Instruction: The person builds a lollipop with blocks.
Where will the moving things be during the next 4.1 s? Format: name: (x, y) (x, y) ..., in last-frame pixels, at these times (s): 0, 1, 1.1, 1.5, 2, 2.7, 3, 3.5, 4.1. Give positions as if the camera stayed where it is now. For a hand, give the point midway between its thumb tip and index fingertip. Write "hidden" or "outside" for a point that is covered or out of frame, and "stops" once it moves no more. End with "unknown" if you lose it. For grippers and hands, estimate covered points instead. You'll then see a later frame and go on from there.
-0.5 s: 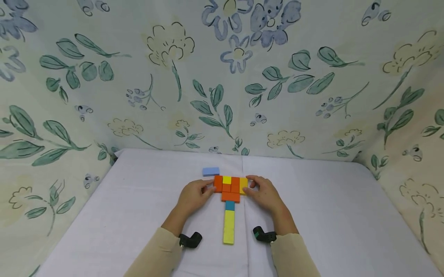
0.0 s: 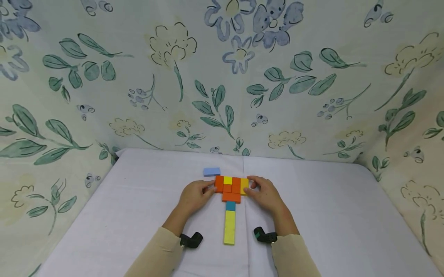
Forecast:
light blue rectangular block: (212, 172) (212, 172) (212, 172) (212, 172) (212, 172) (211, 171) (215, 170) (233, 171) (232, 173)
left hand: (219, 186) (219, 188) (219, 187) (208, 173) (208, 174) (208, 175) (211, 174) (230, 171) (230, 171)

